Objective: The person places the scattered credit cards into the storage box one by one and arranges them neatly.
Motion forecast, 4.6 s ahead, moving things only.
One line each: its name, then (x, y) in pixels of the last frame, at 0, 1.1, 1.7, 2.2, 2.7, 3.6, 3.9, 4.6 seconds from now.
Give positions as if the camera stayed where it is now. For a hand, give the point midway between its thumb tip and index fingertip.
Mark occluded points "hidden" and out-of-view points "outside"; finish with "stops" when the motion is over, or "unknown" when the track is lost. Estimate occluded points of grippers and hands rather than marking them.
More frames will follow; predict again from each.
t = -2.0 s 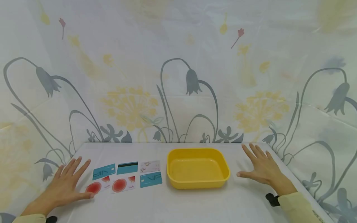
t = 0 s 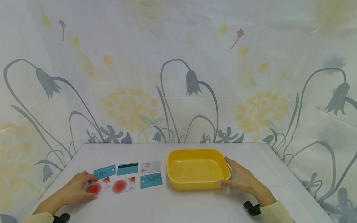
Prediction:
red and white card: (99, 186) (99, 186) (99, 186) (97, 187) (97, 187) (102, 182) (110, 178) (133, 170)
left hand: (101, 188) (99, 188) (101, 187) (102, 188) (101, 188) (107, 183) (114, 180) (138, 171)

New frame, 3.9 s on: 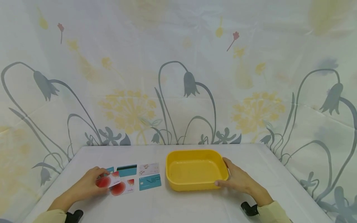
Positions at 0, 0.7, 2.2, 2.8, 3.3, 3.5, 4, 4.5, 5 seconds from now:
red and white card: (108, 180) (132, 171) (174, 158) (186, 157) (196, 158) (200, 158) (205, 161) (205, 164) (207, 167)
left hand: (113, 182) (136, 172) (176, 160) (189, 159) (198, 160) (201, 159) (206, 162) (206, 165) (208, 168)

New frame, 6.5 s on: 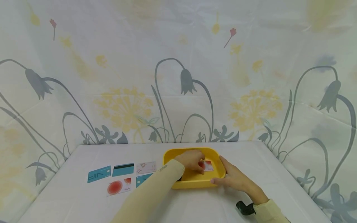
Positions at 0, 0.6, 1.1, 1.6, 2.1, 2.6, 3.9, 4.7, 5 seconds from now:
left hand: (205, 168) (201, 157) (188, 157) (173, 161) (152, 166) (131, 169) (101, 174) stops

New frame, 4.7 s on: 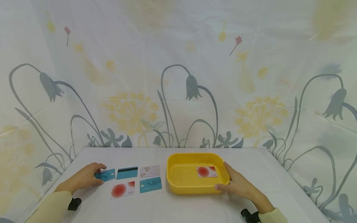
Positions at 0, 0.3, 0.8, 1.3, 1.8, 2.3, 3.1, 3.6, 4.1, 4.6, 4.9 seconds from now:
teal VIP card: (105, 175) (105, 176) (105, 176) (104, 175) (104, 175) (104, 177) (105, 178) (105, 177) (105, 176) (113, 171) (121, 169)
left hand: (108, 175) (108, 175) (107, 176) (106, 175) (107, 176) (107, 177) (107, 178) (106, 178) (107, 177) (116, 172) (124, 170)

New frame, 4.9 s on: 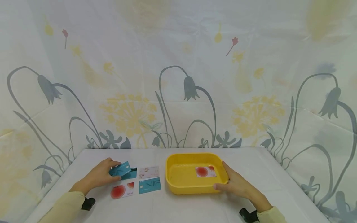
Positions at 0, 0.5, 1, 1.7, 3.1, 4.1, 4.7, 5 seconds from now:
teal VIP card: (120, 170) (134, 168) (144, 163) (161, 158) (183, 166) (187, 169) stops
left hand: (124, 171) (137, 169) (147, 164) (165, 159) (185, 166) (189, 170) stops

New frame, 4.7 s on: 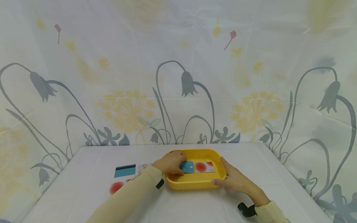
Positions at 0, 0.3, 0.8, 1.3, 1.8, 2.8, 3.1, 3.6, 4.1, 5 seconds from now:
left hand: (186, 168) (186, 168) (186, 168) (186, 167) (187, 166) (176, 166) (169, 169) (157, 174) (141, 175) (128, 180)

